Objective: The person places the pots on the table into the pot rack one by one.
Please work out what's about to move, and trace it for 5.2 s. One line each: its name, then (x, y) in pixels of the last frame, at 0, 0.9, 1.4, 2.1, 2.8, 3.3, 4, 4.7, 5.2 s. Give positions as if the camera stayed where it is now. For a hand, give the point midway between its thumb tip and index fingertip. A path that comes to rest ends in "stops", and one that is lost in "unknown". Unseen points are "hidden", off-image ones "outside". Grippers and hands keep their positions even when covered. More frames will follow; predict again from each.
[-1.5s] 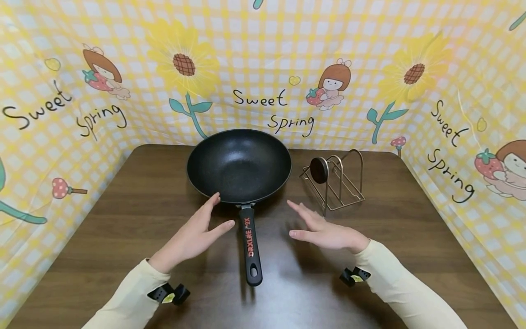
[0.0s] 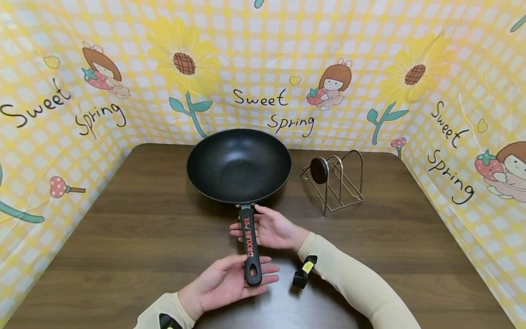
black wok with long handle: (239, 171) (239, 170) (240, 171) (244, 158) (254, 143) (266, 133) (280, 118) (291, 126) (300, 121)
left hand: (253, 256) (250, 255) (252, 256) (257, 258) (248, 260) (249, 262) (275, 254) (290, 252) (298, 250)
right hand: (238, 210) (234, 211) (236, 211) (239, 208) (238, 202) (249, 202) (259, 205) (272, 205) (280, 203)

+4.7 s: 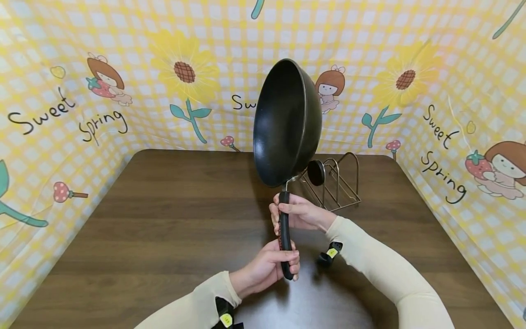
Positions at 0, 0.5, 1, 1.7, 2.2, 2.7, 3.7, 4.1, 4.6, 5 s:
black wok with long handle: (287, 129) (295, 124) (305, 117) (321, 111) (332, 106) (345, 109) (345, 131) (341, 135) (336, 143) (333, 149)
left hand: (288, 251) (295, 248) (306, 246) (322, 244) (334, 245) (348, 249) (361, 259) (363, 260) (361, 261) (359, 262)
right hand: (269, 205) (277, 203) (287, 201) (302, 198) (314, 197) (327, 200) (336, 213) (336, 215) (334, 217) (332, 220)

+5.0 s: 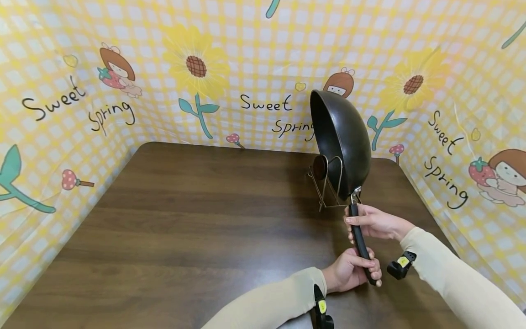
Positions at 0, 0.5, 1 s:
right hand: (337, 219) (339, 224) (340, 229)

